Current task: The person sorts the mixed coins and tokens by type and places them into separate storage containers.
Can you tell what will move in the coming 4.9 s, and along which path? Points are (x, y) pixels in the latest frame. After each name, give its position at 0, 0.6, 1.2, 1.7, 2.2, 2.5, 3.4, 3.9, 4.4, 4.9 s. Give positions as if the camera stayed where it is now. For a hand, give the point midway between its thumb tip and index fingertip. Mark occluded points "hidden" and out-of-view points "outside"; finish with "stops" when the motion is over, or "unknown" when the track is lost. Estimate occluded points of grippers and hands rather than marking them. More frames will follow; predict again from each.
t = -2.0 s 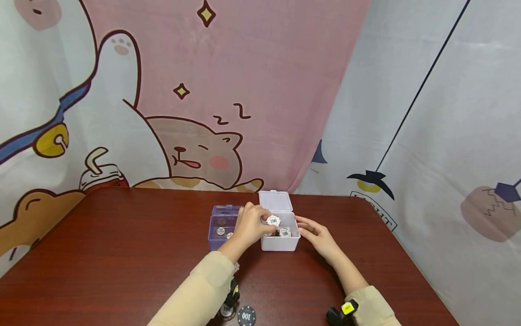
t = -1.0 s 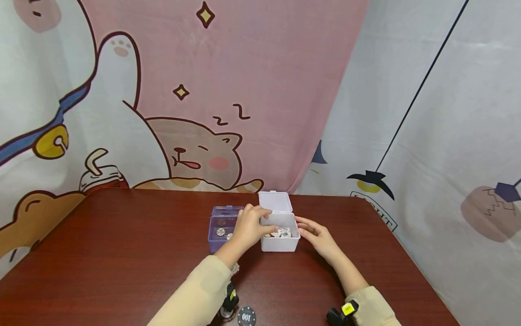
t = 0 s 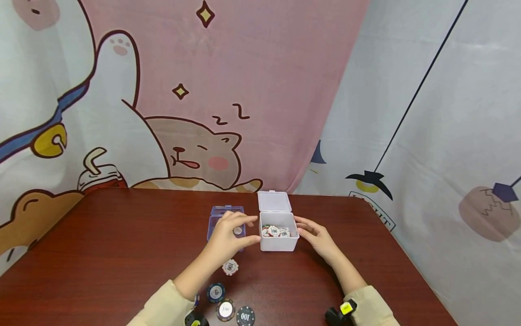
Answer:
white poker chip: (230, 267) (230, 267) (231, 267) (230, 267) (230, 266) (230, 266) (230, 270) (233, 266) (242, 258) (252, 243)
left hand: (265, 230) (248, 243) (237, 256) (236, 265) (235, 268) (237, 269) (237, 273) (240, 270) (250, 261) (259, 247)

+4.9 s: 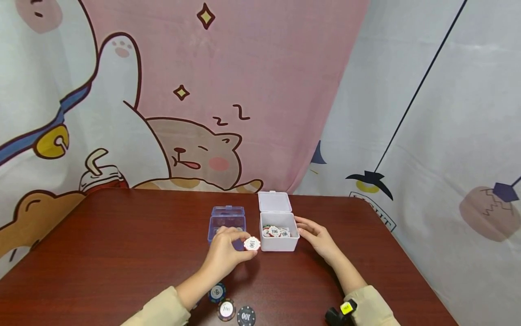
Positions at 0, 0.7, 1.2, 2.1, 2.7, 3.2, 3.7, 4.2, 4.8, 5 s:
white poker chip: (252, 244) (265, 226) (272, 220) (273, 222) (271, 230) stops
left hand: (260, 248) (273, 229) (279, 221) (280, 223) (281, 221) (279, 226) (275, 242) (266, 266) (256, 298) (255, 307)

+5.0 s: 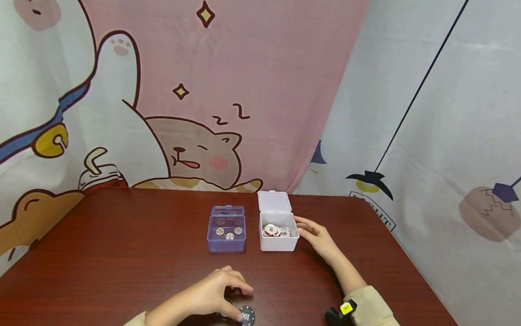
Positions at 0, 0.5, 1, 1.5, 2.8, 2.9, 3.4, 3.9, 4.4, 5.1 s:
black 100 poker chip: (246, 316) (246, 316) (245, 317) (244, 318) (260, 260) (261, 256) (267, 234) (272, 222) (271, 222) (269, 230)
left hand: (255, 307) (254, 320) (253, 322) (252, 321) (269, 263) (270, 258) (275, 236) (281, 224) stops

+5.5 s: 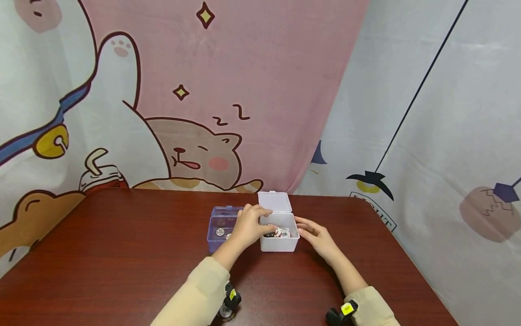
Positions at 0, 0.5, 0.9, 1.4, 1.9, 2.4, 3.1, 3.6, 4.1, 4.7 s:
dark blue poker chip: (190, 299) (190, 299) (190, 299) (190, 299) (190, 299) (190, 299) (190, 299) (188, 302) (188, 300) (201, 293)
left hand: (280, 221) (276, 225) (268, 237) (250, 251) (232, 269) (215, 290) (200, 306) (199, 309) (199, 307) (214, 297)

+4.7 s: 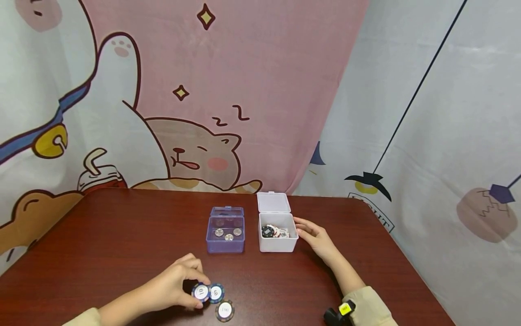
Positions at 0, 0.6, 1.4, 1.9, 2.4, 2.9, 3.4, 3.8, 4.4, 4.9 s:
dark blue poker chip: (201, 292) (224, 271) (255, 249) (266, 230) (269, 222) (267, 222) (266, 232) stops
left hand: (213, 297) (234, 274) (266, 252) (277, 231) (279, 223) (278, 223) (278, 223) (277, 220) (269, 230) (255, 249)

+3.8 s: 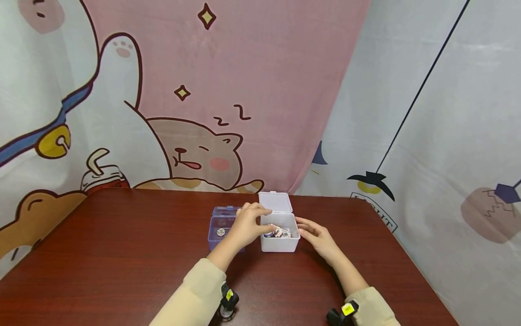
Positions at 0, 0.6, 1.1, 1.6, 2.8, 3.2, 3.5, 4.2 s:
teal-blue poker chip: (217, 293) (217, 293) (217, 293) (217, 293) (217, 292) (216, 293) (216, 293) (227, 281)
left hand: (279, 220) (270, 230) (256, 249) (245, 271) (226, 296) (226, 297) (225, 298) (235, 285)

